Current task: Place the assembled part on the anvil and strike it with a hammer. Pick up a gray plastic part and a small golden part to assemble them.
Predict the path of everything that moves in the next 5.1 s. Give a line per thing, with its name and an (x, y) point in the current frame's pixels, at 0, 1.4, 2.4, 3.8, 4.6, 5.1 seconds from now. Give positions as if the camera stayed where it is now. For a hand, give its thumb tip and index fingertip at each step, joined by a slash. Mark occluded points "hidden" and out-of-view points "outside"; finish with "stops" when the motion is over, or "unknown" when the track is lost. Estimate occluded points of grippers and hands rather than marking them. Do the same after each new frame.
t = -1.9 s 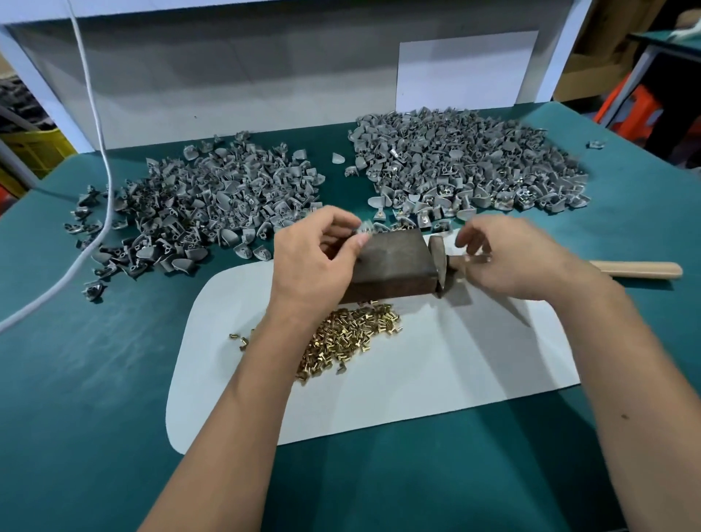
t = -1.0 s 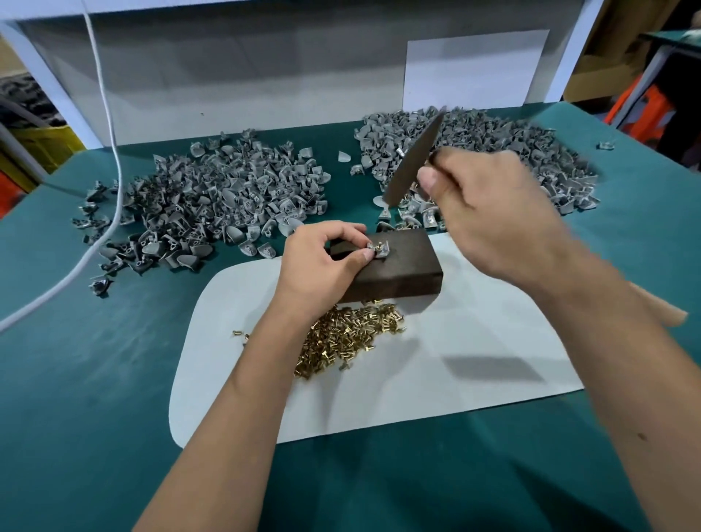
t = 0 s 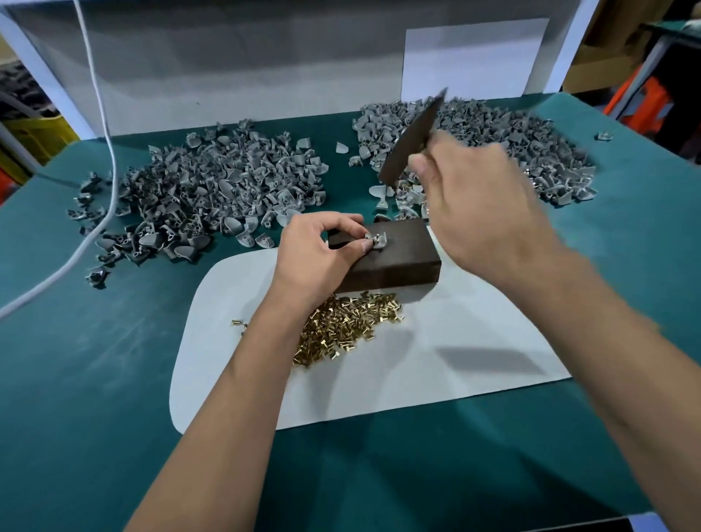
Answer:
hammer with wooden handle: (413, 140) (448, 259) (506, 265) stops
small gray plastic part: hidden hidden hidden (352, 214) (376, 235) (373, 228)
left hand: (368, 243)/(368, 239) (371, 237)/(374, 238) (247, 242)/(249, 232) (368, 235)/(355, 204) (384, 255)/(377, 225) (381, 248)/(372, 219)
right hand: (409, 161)/(418, 171) (460, 263)/(457, 259) (347, 202)/(376, 207) (392, 222)/(381, 214) (387, 237)/(400, 210) (387, 232)/(386, 217)

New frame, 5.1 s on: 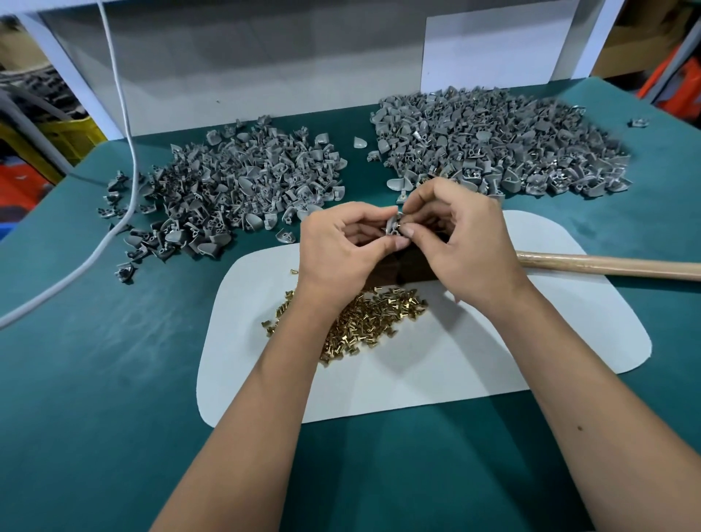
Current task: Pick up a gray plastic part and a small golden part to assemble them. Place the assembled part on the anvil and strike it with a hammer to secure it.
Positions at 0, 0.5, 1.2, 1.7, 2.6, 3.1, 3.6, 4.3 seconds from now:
hammer with wooden handle: (535, 260) (535, 260) (535, 260) (535, 260) (456, 179) (440, 196) (436, 168) (424, 200)
small gray plastic part: (394, 224) (394, 214) (391, 224) (403, 224) (405, 240) stops
small brass rivet: (399, 224) hidden hidden hidden (404, 235) (406, 236) (403, 236) hidden
left hand: (402, 244)/(393, 214) (397, 238)/(391, 205) (396, 248)/(389, 223) (408, 239)/(402, 220) (395, 247)/(395, 241) stops
right hand: (408, 228)/(408, 212) (410, 216)/(406, 214) (404, 226)/(396, 224) (416, 216)/(411, 216) (451, 194)/(472, 217) (442, 198)/(466, 218) (434, 181)/(445, 196) (426, 204)/(438, 222)

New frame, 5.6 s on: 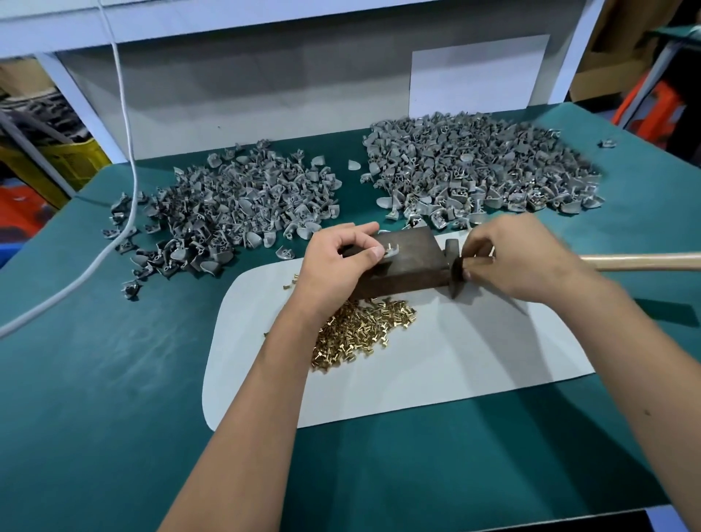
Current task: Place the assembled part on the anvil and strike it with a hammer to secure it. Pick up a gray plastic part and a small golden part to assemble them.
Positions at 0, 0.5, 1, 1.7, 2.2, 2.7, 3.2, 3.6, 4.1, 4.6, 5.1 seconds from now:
hammer with wooden handle: (455, 267) (501, 262) stops
small gray plastic part: hidden hidden (287, 253) (264, 237) (276, 225) (290, 211) (372, 226) (380, 233) (379, 236) (379, 235) (392, 229)
left hand: (381, 254)/(387, 256) (376, 248)/(383, 252) (269, 259)/(281, 243) (259, 240)/(262, 238) (230, 257)/(228, 240) (289, 214)/(284, 200) (374, 246)/(374, 217) (380, 253)/(380, 224) (382, 257)/(378, 231) (380, 253)/(381, 225) (388, 250)/(381, 214)
right hand: (467, 269)/(467, 266) (382, 257)/(391, 250) (389, 223)/(418, 230) (290, 281)/(304, 276) (279, 320)/(272, 329) (334, 249)/(331, 245) (397, 235)/(393, 213) (393, 234)/(396, 217) (393, 242)/(390, 230) (395, 236)/(396, 225) (408, 229)/(404, 228)

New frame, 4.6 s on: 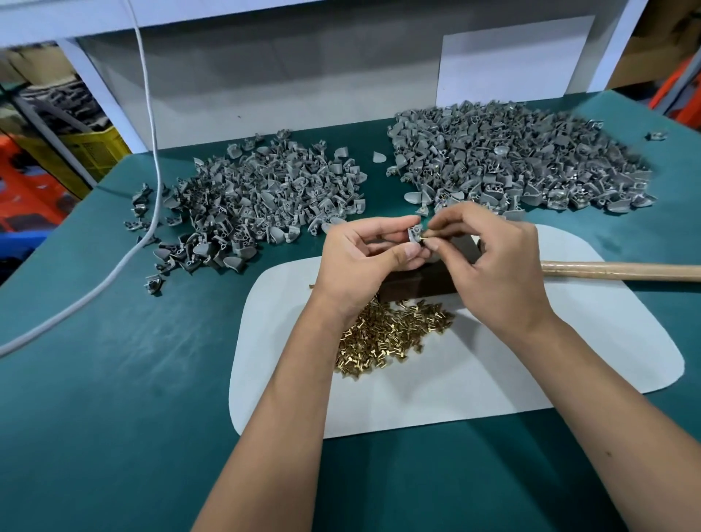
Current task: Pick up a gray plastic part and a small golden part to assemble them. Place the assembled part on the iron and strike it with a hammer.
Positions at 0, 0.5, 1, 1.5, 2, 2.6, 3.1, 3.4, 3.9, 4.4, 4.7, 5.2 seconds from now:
hammer with wooden handle: (559, 270) (559, 270) (559, 270) (559, 270) (497, 270) (475, 222) (472, 208) (460, 217) (459, 201) (463, 189) (453, 199) (503, 211)
small gray plastic part: (415, 235) (429, 228) (428, 237) (428, 239) (433, 245) (432, 252) stops
small brass rivet: (422, 238) hidden hidden hidden hidden (432, 249) (431, 249) (431, 248) (432, 248) hidden hidden hidden
left hand: (415, 254)/(417, 224) (424, 251)/(417, 212) (429, 256)/(433, 231) (427, 257)/(430, 238) (424, 240)/(427, 233) (422, 253)/(422, 248) stops
right hand: (433, 236)/(435, 225) (446, 229)/(442, 228) (443, 235)/(439, 234) (442, 236)/(438, 238) (516, 275)/(512, 263) (480, 219)/(494, 244) (479, 200)/(489, 216) (463, 209)/(474, 224) (467, 199)/(478, 213) (476, 180)/(485, 195) (464, 186)/(469, 195) (496, 221)/(505, 222)

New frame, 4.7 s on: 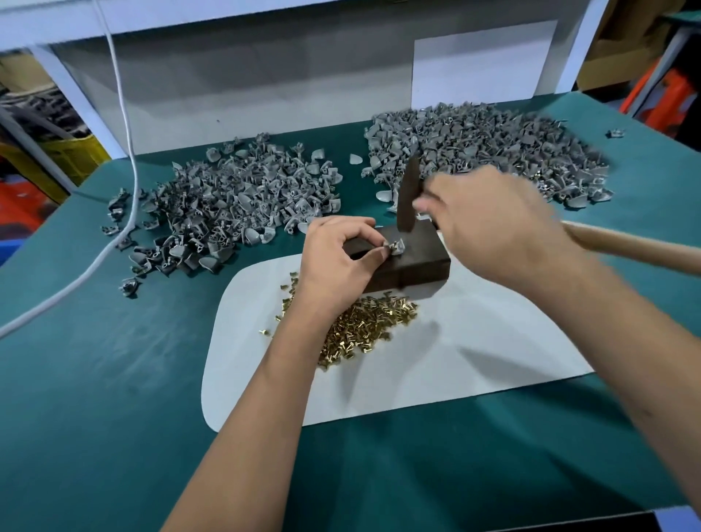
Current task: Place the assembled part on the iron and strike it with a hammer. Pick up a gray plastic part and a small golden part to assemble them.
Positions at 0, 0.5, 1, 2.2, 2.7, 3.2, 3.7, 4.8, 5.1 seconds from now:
hammer with wooden handle: (409, 195) (461, 207) (505, 261) stops
small gray plastic part: hidden hidden hidden hidden hidden (240, 229) (364, 212) (388, 231) (388, 232)
small brass rivet: hidden hidden hidden hidden hidden hidden (401, 219) (395, 232) (393, 236)
left hand: (387, 251)/(388, 245) (384, 249)/(388, 248) (387, 251)/(390, 254) (262, 249)/(277, 236) (242, 243)/(237, 228) (240, 233)/(238, 227) (370, 229)/(362, 204) (388, 250)/(387, 221) (389, 252)/(386, 224)
right hand: (421, 183)/(429, 192) (456, 216)/(465, 217) (415, 253)/(411, 233) (407, 186)/(446, 201) (253, 323)/(266, 315) (294, 301)/(275, 307) (413, 216)/(404, 211) (401, 231)/(400, 211) (404, 237)/(403, 223)

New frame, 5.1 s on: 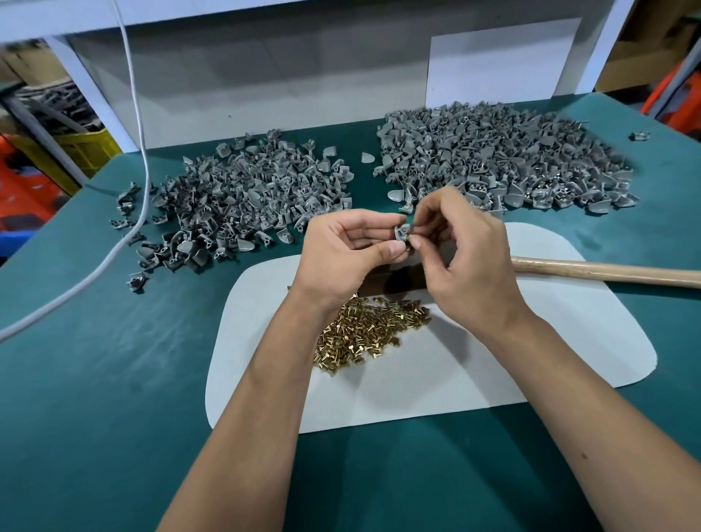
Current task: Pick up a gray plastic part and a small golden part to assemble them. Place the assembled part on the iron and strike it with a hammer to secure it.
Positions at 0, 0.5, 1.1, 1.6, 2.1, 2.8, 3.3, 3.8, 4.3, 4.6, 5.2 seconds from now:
hammer with wooden handle: (531, 265) (531, 265) (531, 265) (531, 265) (531, 265) (475, 258) (475, 193) (444, 208) (454, 165) (466, 152) (442, 174)
small gray plastic part: (402, 233) (402, 231) (412, 224) (412, 232) (411, 235) (407, 247) stops
left hand: (403, 253)/(400, 224) (404, 252)/(401, 225) (404, 236)/(401, 213) (415, 253)/(412, 230) (413, 252)/(408, 235) (399, 246)/(403, 241) (398, 250)/(400, 246) stops
right hand: (419, 238)/(418, 224) (418, 236)/(423, 231) (426, 223)/(424, 225) (429, 231)/(425, 230) (425, 233)/(419, 233) (479, 263)/(497, 257) (468, 199)/(463, 210) (435, 211)/(456, 230) (440, 180)/(454, 200) (447, 167)/(463, 188) (432, 178)/(453, 200)

